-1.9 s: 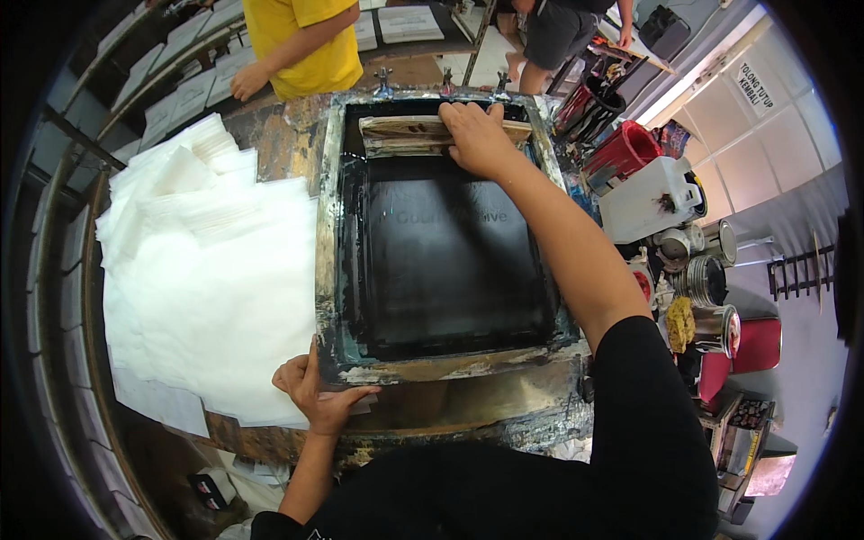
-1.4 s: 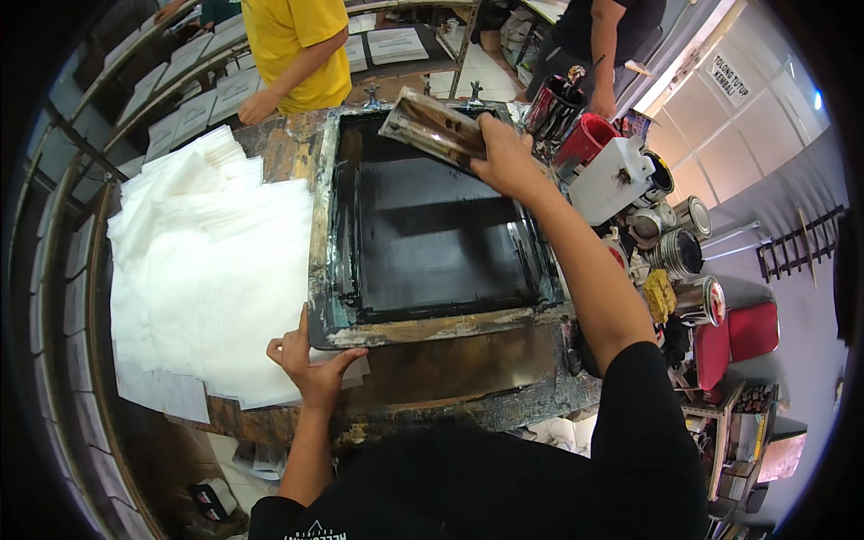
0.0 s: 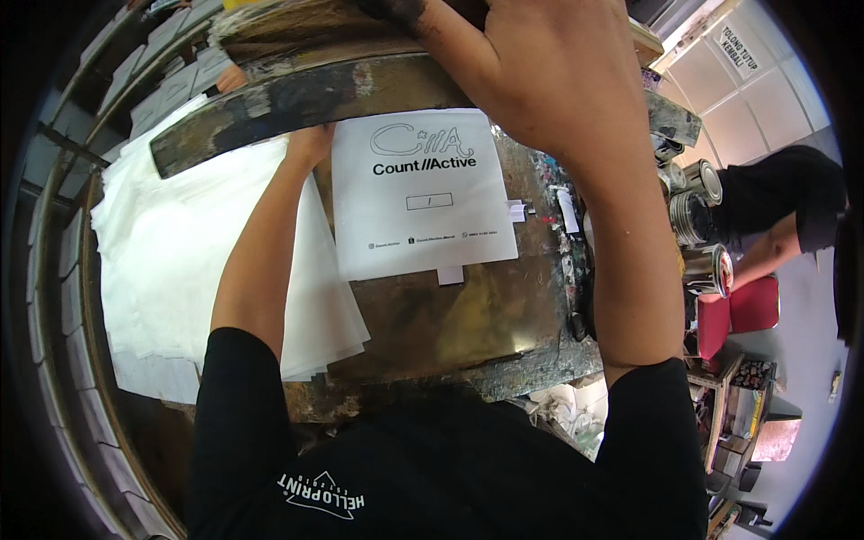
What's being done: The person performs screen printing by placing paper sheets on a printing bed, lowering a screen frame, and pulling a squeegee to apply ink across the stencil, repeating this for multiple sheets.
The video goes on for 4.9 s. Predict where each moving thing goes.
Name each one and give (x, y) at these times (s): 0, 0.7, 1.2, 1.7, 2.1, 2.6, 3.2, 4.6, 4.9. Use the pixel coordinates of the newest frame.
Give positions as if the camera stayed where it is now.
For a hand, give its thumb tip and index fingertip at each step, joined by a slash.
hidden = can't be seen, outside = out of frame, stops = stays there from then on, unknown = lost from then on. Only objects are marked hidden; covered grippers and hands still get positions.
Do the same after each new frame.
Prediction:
wooden squeegee: (419, 24) outside (427, 24) (416, 23) (426, 22) (429, 35) (409, 28) (416, 92) (426, 142)
ink-stained screen printing frame: (419, 74) (425, 58) (390, 86) (377, 93) (423, 92) (452, 88) (371, 101) (418, 184) (417, 182)
translucent white sheet: (424, 192) (403, 177) (209, 234) (184, 264) stops
translucent white sheet: hidden hidden hidden (285, 328) (413, 201) (437, 191) (392, 219) stops
left hand: (335, 113)/(332, 95) (288, 121)/(287, 132) (153, 307)/(156, 309) (366, 276)/(350, 242) (472, 210)/(466, 168) (501, 227)/(499, 174) (278, 291)/(237, 256) (370, 334)/(304, 292) (368, 328)/(304, 285)
right hand: outside/(492, 23) outside (436, 27)/outside (398, 20)/(494, 38) (393, 2)/(479, 18) outside/(482, 39) (376, 20)/(479, 42) (428, 100)/(417, 78) (439, 152)/(427, 125)

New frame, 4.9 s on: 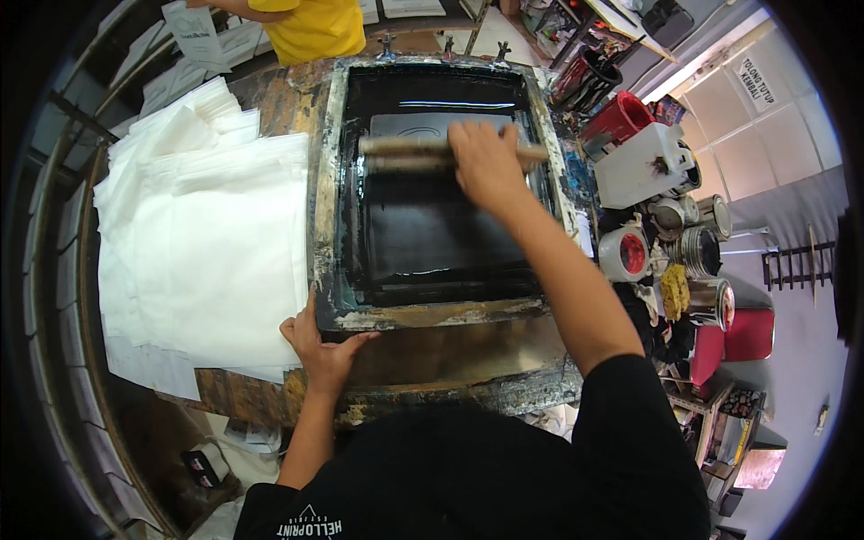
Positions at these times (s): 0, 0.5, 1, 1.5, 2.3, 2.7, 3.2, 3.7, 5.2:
wooden squeegee: (452, 153) (463, 260) (450, 169) (454, 82) (503, 164) (498, 49) (492, 24) (514, 57) (512, 56)
ink-stained screen printing frame: (439, 193) (440, 193) (440, 192) (444, 196) (482, 179) (472, 103) (471, 69) (433, 111) (507, 128)
translucent white sheet: (441, 248) (441, 248) (441, 248) (441, 248) (441, 248) (443, 205) (435, 191) (205, 226) (221, 80)
left hand: (377, 337)/(314, 288) (373, 324)/(319, 286) (373, 342)/(318, 300) (372, 341)/(308, 296) (285, 227)/(235, 190) (354, 120)/(357, 99) (332, 117)/(330, 116) (128, 251)/(134, 254) (489, 260)/(498, 220)
right hand: (464, 164)/(455, 136) (482, 256)/(472, 245) (462, 179)/(451, 154) (462, 96)/(462, 68) (484, 163)/(537, 137) (498, 21)/(573, 61) outside/(578, 38) (519, 77)/(557, 43) (479, 37)/(553, 68)

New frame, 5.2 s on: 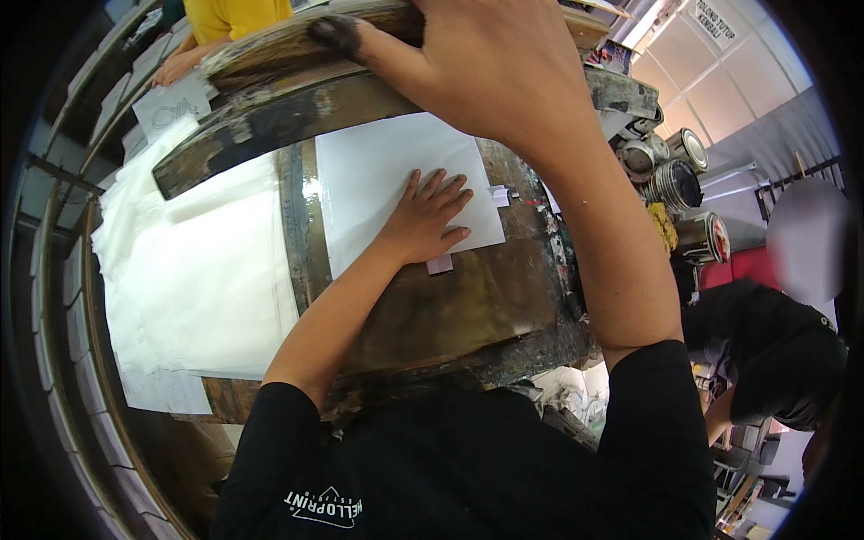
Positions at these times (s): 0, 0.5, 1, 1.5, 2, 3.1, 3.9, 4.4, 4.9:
wooden squeegee: (385, 30) (398, 31) (395, 0) (396, 25) (422, 200) (430, 231) (395, 115) (409, 76) (411, 143)
ink-stained screen printing frame: (398, 88) (418, 88) (426, 49) (397, 68) (400, 165) (405, 182) (402, 180) (407, 177) (400, 134)
translucent white sheet: (402, 192) (420, 196) (418, 223) stops
left hand: (462, 233)/(464, 194) (460, 236)/(460, 195) (411, 237)/(397, 201) (340, 228)/(319, 204) (341, 305)/(289, 265) (351, 318)/(299, 285) (356, 335)/(300, 295) (350, 322)/(288, 288) (256, 248)/(216, 220)
right hand: (348, 25)/(430, 28) (329, 63)/(402, 52) (277, 61)/(327, 33) (334, 39)/(392, 14) (440, 206)/(424, 173) (447, 243)/(433, 220) (407, 122)/(394, 104) (431, 97)/(426, 68) (407, 159)/(428, 114)

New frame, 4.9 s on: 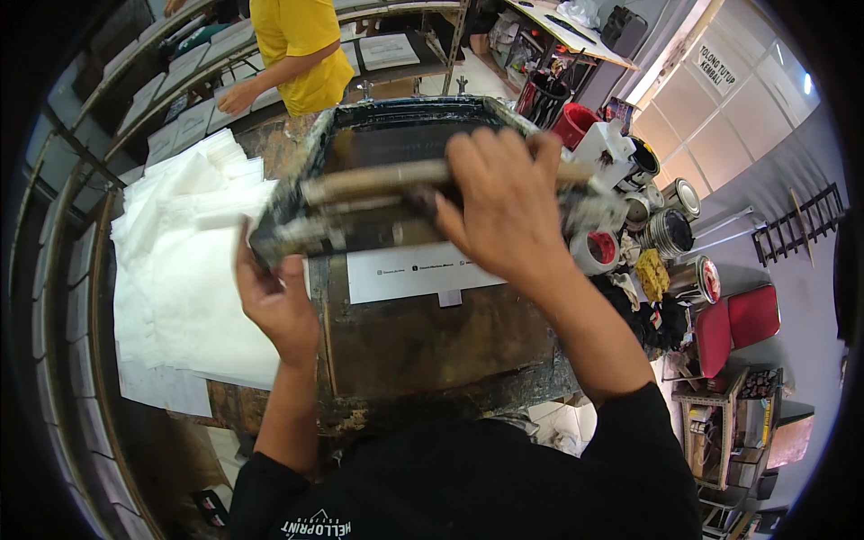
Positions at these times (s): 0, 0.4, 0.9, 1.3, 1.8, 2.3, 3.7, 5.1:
wooden squeegee: (443, 186) (427, 62) (423, 72) (435, 98) (427, 87) (417, 85) (438, 74) (438, 216)
ink-stained screen printing frame: (432, 178) (419, 110) (406, 121) (392, 139) (390, 142) (388, 135) (440, 117) (422, 205)
translucent white sheet: (425, 270) (424, 229) (371, 238) (216, 252) (235, 51) stops
translucent white sheet: hidden hidden hidden hidden hidden (249, 297) (424, 222) hidden
left hand: (292, 261)/(253, 231) (348, 160)/(347, 143) (261, 201)/(260, 200) (148, 284)/(147, 287) (284, 336)/(277, 318) (294, 347)/(279, 314) (471, 332)/(447, 270) (371, 330)/(322, 287)
right hand: (437, 200)/(459, 164) (413, 65)/(457, 42) (417, 73)/(458, 49) (441, 105)/(468, 73) (441, 92)/(464, 53) (413, 78)/(466, 80) (401, 55)/(456, 77) (455, 223)/(443, 193)

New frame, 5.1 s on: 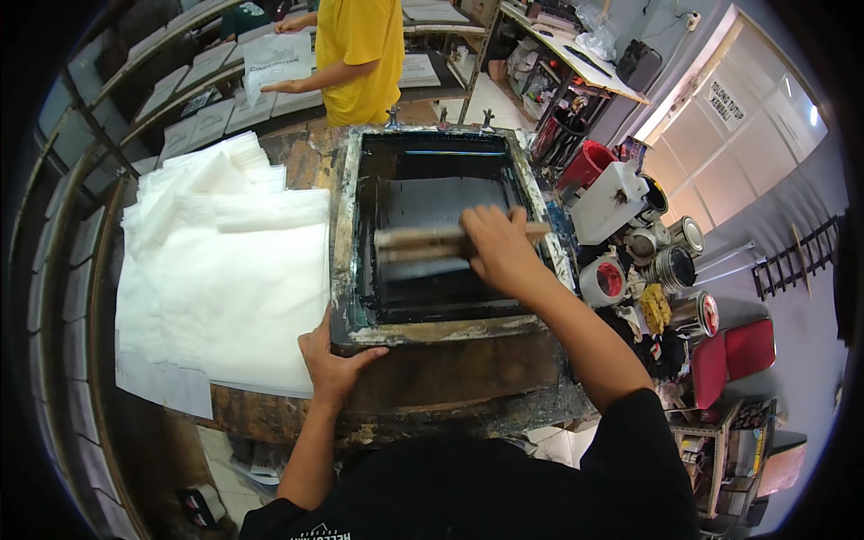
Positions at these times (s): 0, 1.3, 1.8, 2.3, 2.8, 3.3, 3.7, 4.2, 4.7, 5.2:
wooden squeegee: (460, 242) (459, 303) (446, 192) (459, 216) (487, 197) (483, 79) (487, 58) (483, 90) (490, 105) (478, 105)
ink-stained screen printing frame: (445, 229) (440, 241) (437, 238) (445, 235) (470, 198) (469, 120) (466, 103) (436, 135) (446, 147) (437, 146)
translucent white sheet: hidden hidden hidden hidden (455, 288) (443, 244) (442, 235) (221, 252) (322, 98) (322, 98)
left hand: (387, 347)/(340, 301) (382, 357)/(337, 317) (381, 369)/(335, 324) (379, 358)/(328, 315) (338, 248)/(284, 214) (379, 177)/(375, 167) (370, 162)/(367, 161) (153, 269)/(158, 273) (146, 295)/(135, 301) (371, 328)/(358, 282)
right hand: (475, 250)/(467, 220) (475, 308)/(463, 290) (457, 198)/(447, 182) (473, 222)/(463, 200) (467, 204)/(500, 187) (465, 72)/(507, 74) (471, 51)/(498, 34) (490, 94)/(513, 68) (483, 115)/(517, 101) (481, 101)/(505, 78)

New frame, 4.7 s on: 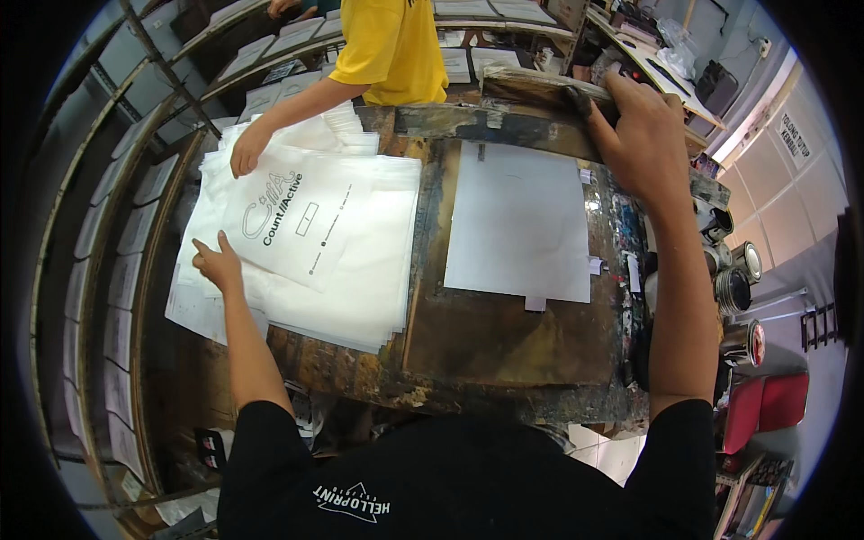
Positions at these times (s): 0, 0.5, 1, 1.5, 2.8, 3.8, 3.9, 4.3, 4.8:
wooden squeegee: (587, 97) (578, 96) (594, 102) (589, 92) (584, 98) (532, 166) (536, 197) (539, 262) (531, 222)
ink-stained screen printing frame: (547, 128) (540, 126) (590, 132) (578, 127) (565, 132) (519, 221) stops
translucent white sheet: hidden (387, 254) (519, 235) (520, 238) (528, 225) hidden hidden hidden hidden
left hand: (218, 233)/(205, 238) (443, 297)/(438, 251) (557, 286)/(559, 226) (546, 236)/(541, 198) (513, 265)/(497, 229) (452, 332)/(408, 279) (449, 330)/(409, 279) (452, 323)/(409, 280) (449, 336)/(409, 286)
right hand: (582, 104)/(610, 98) (581, 92)/(601, 76) (567, 72)/(608, 108) (569, 75)/(602, 87) (568, 95)/(600, 95) (540, 174)/(535, 158) (544, 207)/(539, 186) (549, 278)/(547, 251) (541, 227)/(534, 213)

